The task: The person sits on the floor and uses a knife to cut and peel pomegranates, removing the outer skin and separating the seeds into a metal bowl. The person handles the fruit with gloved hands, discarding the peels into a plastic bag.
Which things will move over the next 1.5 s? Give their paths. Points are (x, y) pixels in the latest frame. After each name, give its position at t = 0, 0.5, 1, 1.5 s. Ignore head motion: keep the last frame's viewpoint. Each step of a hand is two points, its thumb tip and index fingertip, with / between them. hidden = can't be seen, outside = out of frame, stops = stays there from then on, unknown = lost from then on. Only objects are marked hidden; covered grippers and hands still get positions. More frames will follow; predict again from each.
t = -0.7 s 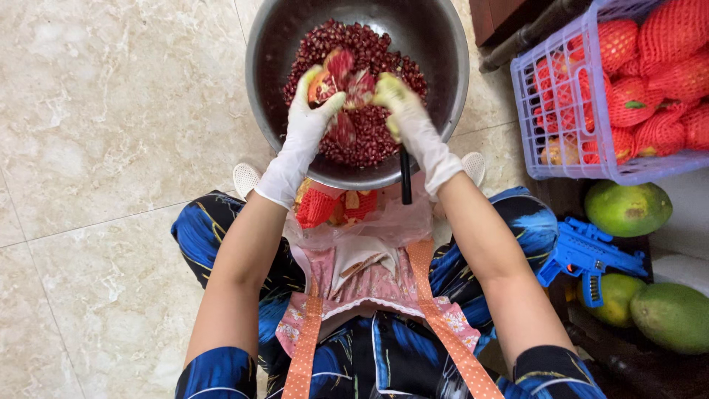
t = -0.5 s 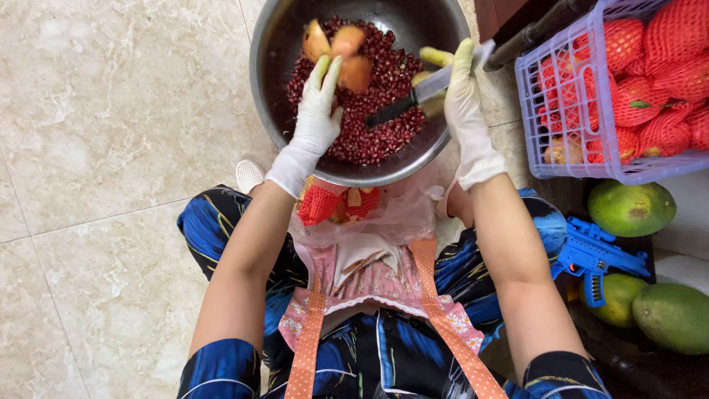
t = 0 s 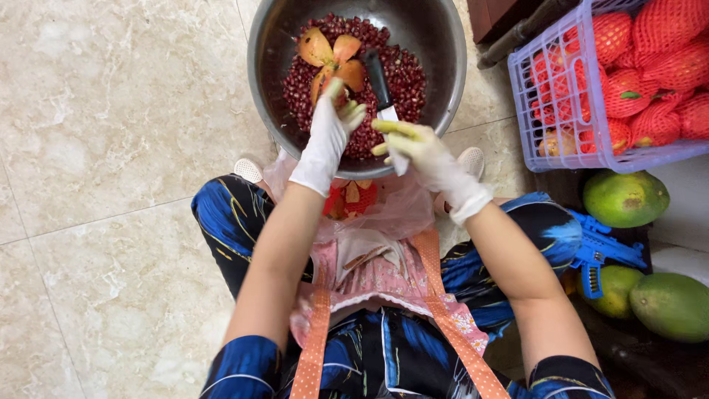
black-handled knife: (385, 107) (351, 135) (367, 103) (378, 102)
left hand: (335, 83)/(342, 90) (324, 95)/(335, 89) (331, 94)/(342, 87) (329, 102)/(339, 96)
right hand: (386, 139)/(371, 123) (357, 154)/(352, 155) (368, 144)/(365, 136) (375, 147)/(369, 142)

